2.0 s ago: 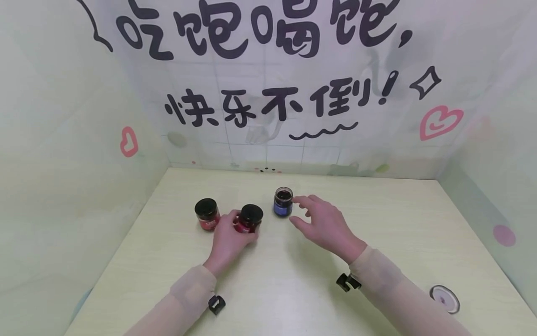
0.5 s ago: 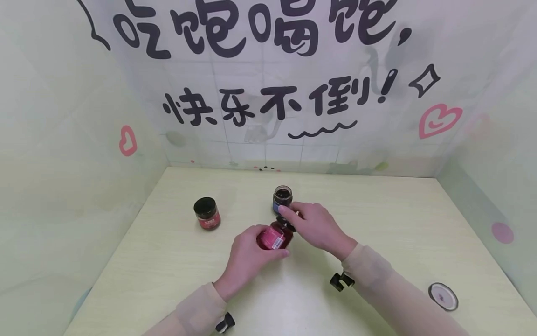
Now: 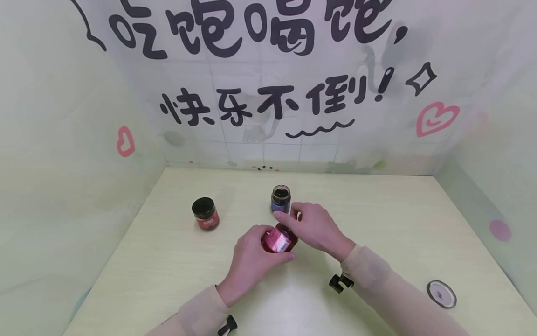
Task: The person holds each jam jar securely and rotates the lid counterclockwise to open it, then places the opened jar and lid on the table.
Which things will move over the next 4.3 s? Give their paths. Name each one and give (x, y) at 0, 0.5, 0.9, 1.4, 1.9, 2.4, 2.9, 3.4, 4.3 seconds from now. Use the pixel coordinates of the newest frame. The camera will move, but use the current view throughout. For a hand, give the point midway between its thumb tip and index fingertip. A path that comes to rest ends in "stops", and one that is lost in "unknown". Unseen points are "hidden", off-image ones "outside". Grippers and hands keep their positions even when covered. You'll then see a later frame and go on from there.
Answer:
left hand: (278, 243) (285, 238) (287, 238) (288, 241) stops

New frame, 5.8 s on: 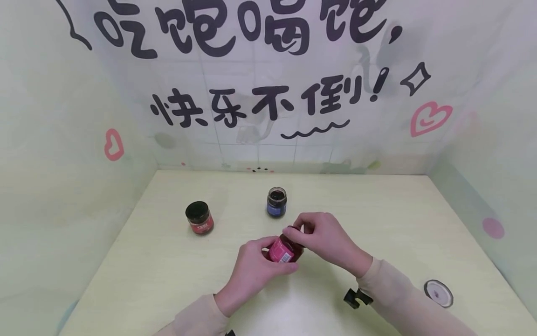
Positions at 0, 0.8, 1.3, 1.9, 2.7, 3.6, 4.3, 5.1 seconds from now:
pink-labeled jam jar: (284, 250) (285, 254) (286, 255) (287, 255) (286, 253) (283, 249) (267, 231) (248, 209)
black jar lid with white inside: (294, 240) (297, 241) (297, 242) (300, 244) (302, 244) (309, 247) (328, 261) (359, 274)
left hand: (285, 251) (286, 258) (285, 260) (286, 259) (285, 255) (280, 252) (266, 233) (247, 212)
right hand: (281, 234) (282, 241) (284, 243) (286, 231) (286, 238) (296, 241) (326, 266) (346, 272)

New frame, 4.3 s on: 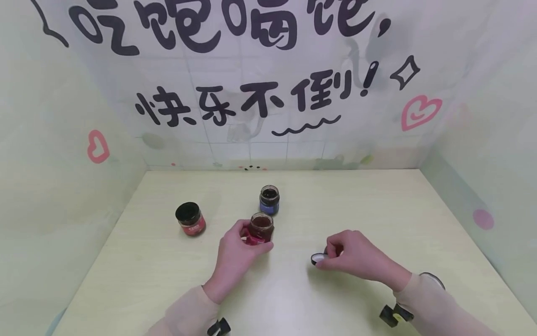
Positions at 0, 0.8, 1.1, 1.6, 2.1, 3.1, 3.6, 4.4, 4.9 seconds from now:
pink-labeled jam jar: (259, 231) (240, 209) (239, 204) (240, 201) stops
black jar lid with white inside: (321, 259) (352, 271) (363, 275) (388, 288) (401, 296) (414, 301) (414, 302) stops
left hand: (258, 233) (239, 212) (238, 206) (238, 203) (239, 203) (237, 202) (237, 201) (234, 191) (231, 196)
right hand: (319, 264) (340, 269) (353, 277) (376, 290) (389, 298) (399, 302) (399, 304) (380, 277) (364, 260)

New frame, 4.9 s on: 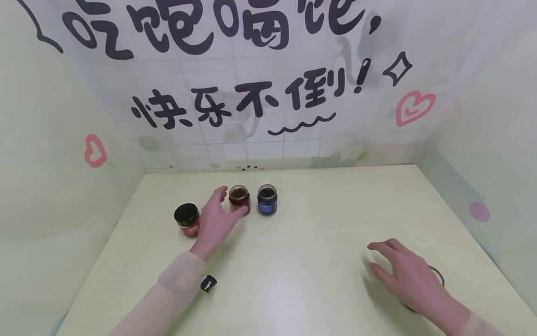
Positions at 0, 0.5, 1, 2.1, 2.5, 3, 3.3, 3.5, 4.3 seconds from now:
left hand: (229, 196) (227, 207) (217, 215) (187, 229) (177, 228) (175, 224) (179, 223) (181, 223) (187, 222)
right hand: (361, 255) (345, 243) (332, 230) (314, 211) (311, 208) (308, 203) (304, 202) (302, 203) (292, 208)

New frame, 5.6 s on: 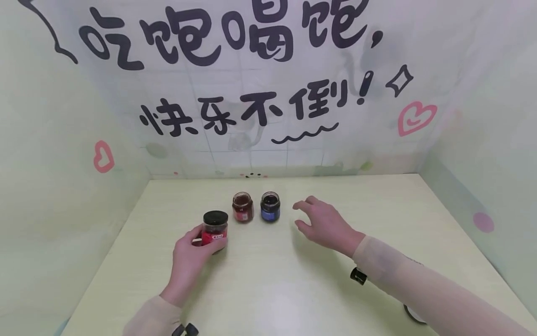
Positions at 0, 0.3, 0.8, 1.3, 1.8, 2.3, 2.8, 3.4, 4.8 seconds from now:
red-labeled jam jar: (214, 233) (230, 237) (250, 243) (265, 244) (274, 247) (279, 254) (282, 259) (286, 261) (289, 260)
black jar lid with white inside: (216, 218) (233, 221) (256, 227) (276, 229) (287, 232) (291, 240) (293, 246) (296, 247) (301, 242)
left hand: (210, 230) (228, 235) (250, 241) (264, 246) (273, 250) (280, 255) (285, 262) (289, 264) (294, 264)
right hand: (288, 215) (286, 215) (281, 218) (272, 220) (274, 227) (277, 232) (278, 237) (282, 239) (285, 237)

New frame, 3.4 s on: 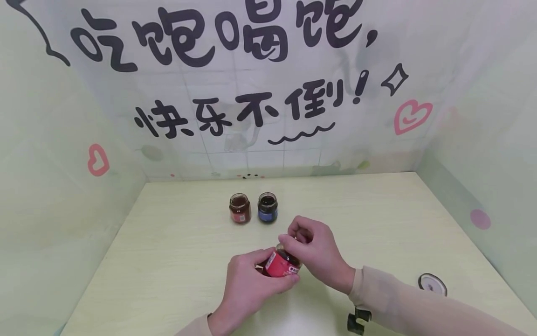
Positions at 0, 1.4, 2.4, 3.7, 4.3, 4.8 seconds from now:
black jar lid with white inside: (292, 249) (296, 244) (296, 243) (297, 246) (298, 252) (300, 257)
left hand: (285, 265) (290, 266) (287, 261) (288, 262) (282, 267) (273, 263)
right hand: (278, 240) (281, 239) (283, 237) (280, 243) (282, 249) (291, 254)

